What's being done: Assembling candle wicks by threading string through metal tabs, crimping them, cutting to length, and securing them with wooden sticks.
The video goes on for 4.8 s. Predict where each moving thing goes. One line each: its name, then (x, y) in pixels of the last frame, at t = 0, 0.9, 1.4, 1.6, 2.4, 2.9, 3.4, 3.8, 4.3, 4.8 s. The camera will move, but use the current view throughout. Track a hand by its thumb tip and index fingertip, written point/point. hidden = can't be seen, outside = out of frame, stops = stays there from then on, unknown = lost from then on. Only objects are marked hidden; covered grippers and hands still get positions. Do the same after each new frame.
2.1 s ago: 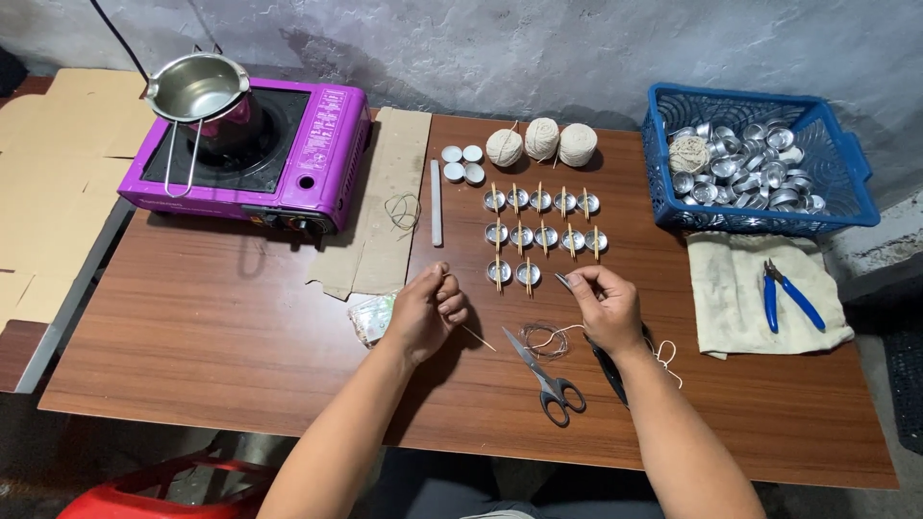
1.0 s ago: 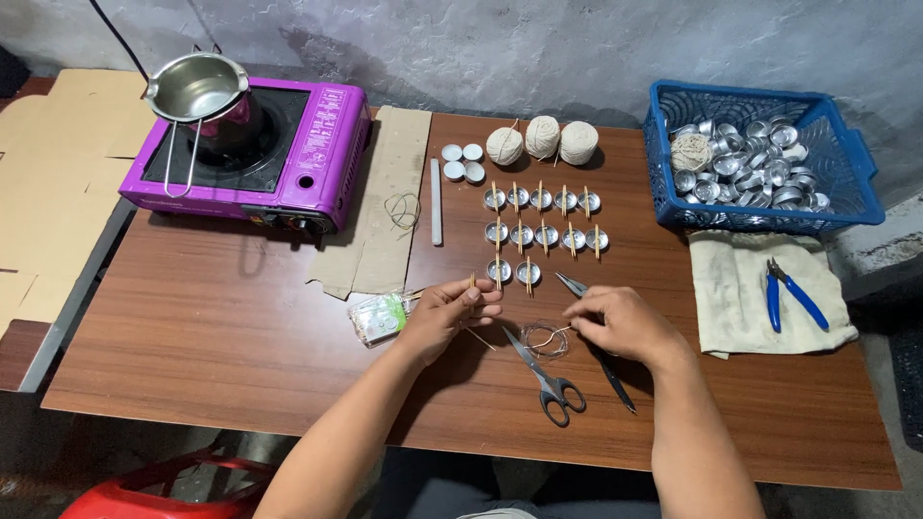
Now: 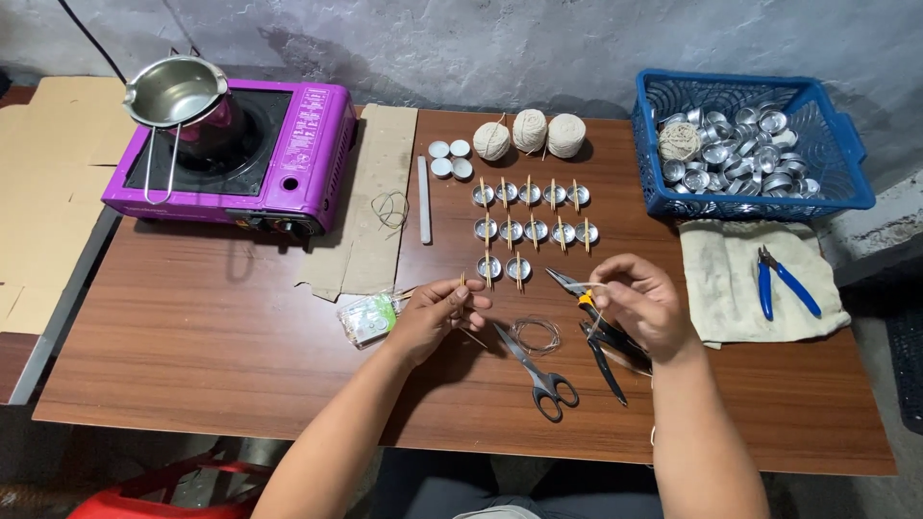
pair of wooden toothpicks: (463, 283) (505, 317) (508, 317) (511, 318) (508, 318) (507, 317) (509, 312) stops
white wick string: (597, 308) (651, 354) stops
left hand: (465, 286)/(481, 283) (502, 321)/(511, 326) (505, 325)/(514, 330) (506, 326)/(514, 333) (504, 324)/(514, 329) (508, 325)/(513, 330) (502, 320)/(511, 326) (503, 321)/(511, 327) (497, 314)/(505, 320) (499, 315)/(506, 324)
right hand: (611, 286)/(602, 268) (528, 316)/(527, 310) (525, 309)/(516, 305) (527, 305)/(519, 300) (515, 315)/(506, 308) (513, 312)/(509, 311) (519, 307)/(510, 305) (517, 308)/(509, 291) (508, 315)/(498, 311) (518, 340)/(511, 313)

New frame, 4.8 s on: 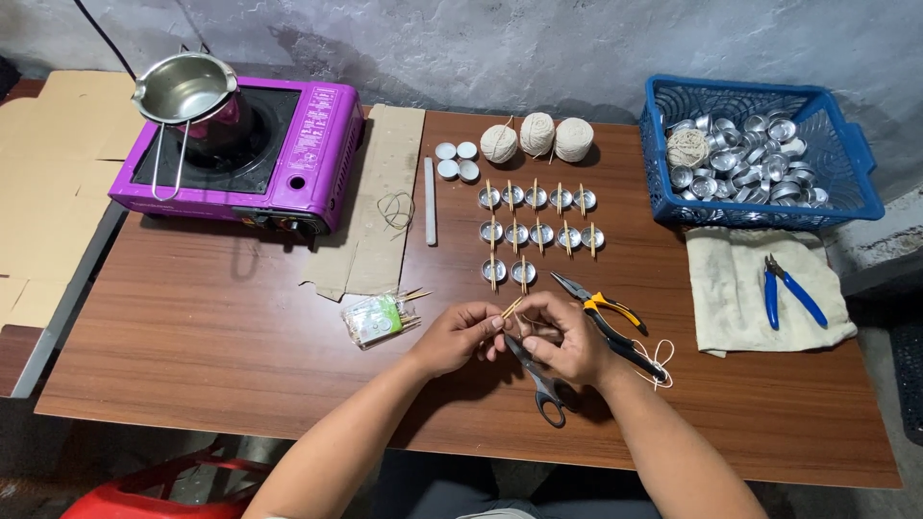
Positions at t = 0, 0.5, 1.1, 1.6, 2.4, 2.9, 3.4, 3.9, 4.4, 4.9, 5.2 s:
pair of wooden toothpicks: (511, 310) (514, 314) (514, 320) (514, 320) (513, 319) (514, 321) (514, 318) (516, 318) (529, 314) stops
coil of thin wire: (534, 326) (524, 327) (525, 335) (527, 337) hidden hidden hidden hidden (550, 341) stops
left hand: (503, 318)/(510, 327) (508, 324)/(517, 329) (510, 329)/(512, 336) (510, 330)/(516, 336) (509, 327)/(514, 332) (509, 327)/(511, 333) (512, 327)/(514, 335) (514, 328)/(516, 336) (528, 322)/(528, 333) (526, 323)/(528, 332) (521, 316)/(524, 325)
right hand: (523, 344)/(517, 317) (516, 319)/(507, 309) (510, 318)/(499, 323) (513, 322)/(508, 310) (511, 322)/(509, 323) (513, 321)/(506, 319) (509, 319)/(503, 314) (509, 320)/(503, 313) (526, 312)/(520, 307) (530, 311)/(524, 308) (530, 318)/(521, 297)

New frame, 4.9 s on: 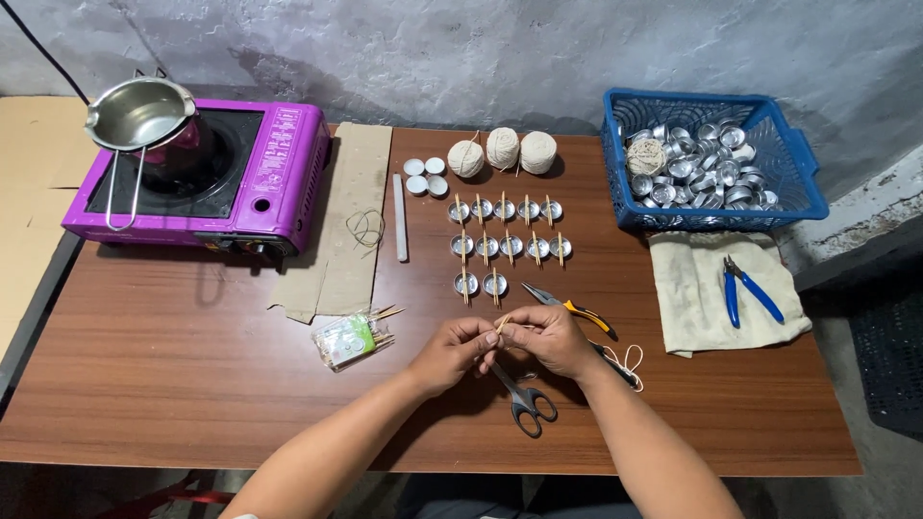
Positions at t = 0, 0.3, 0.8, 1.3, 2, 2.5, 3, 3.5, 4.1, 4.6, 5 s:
coil of thin wire: (524, 356) (522, 355) (524, 358) (518, 361) (516, 354) (501, 339) (506, 342) (510, 348) (512, 349) (509, 350) (504, 355)
left hand: (498, 334)/(501, 343) (493, 328)/(497, 337) (494, 334)/(498, 342) (496, 341)/(498, 352) (490, 326)/(497, 341) (481, 325)/(486, 340) (483, 328)/(487, 344) (487, 330)/(489, 347) (489, 335)/(490, 351) (488, 339)/(487, 353) (492, 344)/(489, 359)
right hand: (501, 323)/(495, 320) (501, 330)/(492, 310) (504, 321)/(496, 317) (499, 324)/(492, 326) (498, 319)/(491, 320) (500, 355)/(501, 345) (520, 319)/(515, 320) (513, 319)/(505, 307) (509, 330)/(503, 306) (501, 340)/(494, 318) (496, 352)/(491, 331)

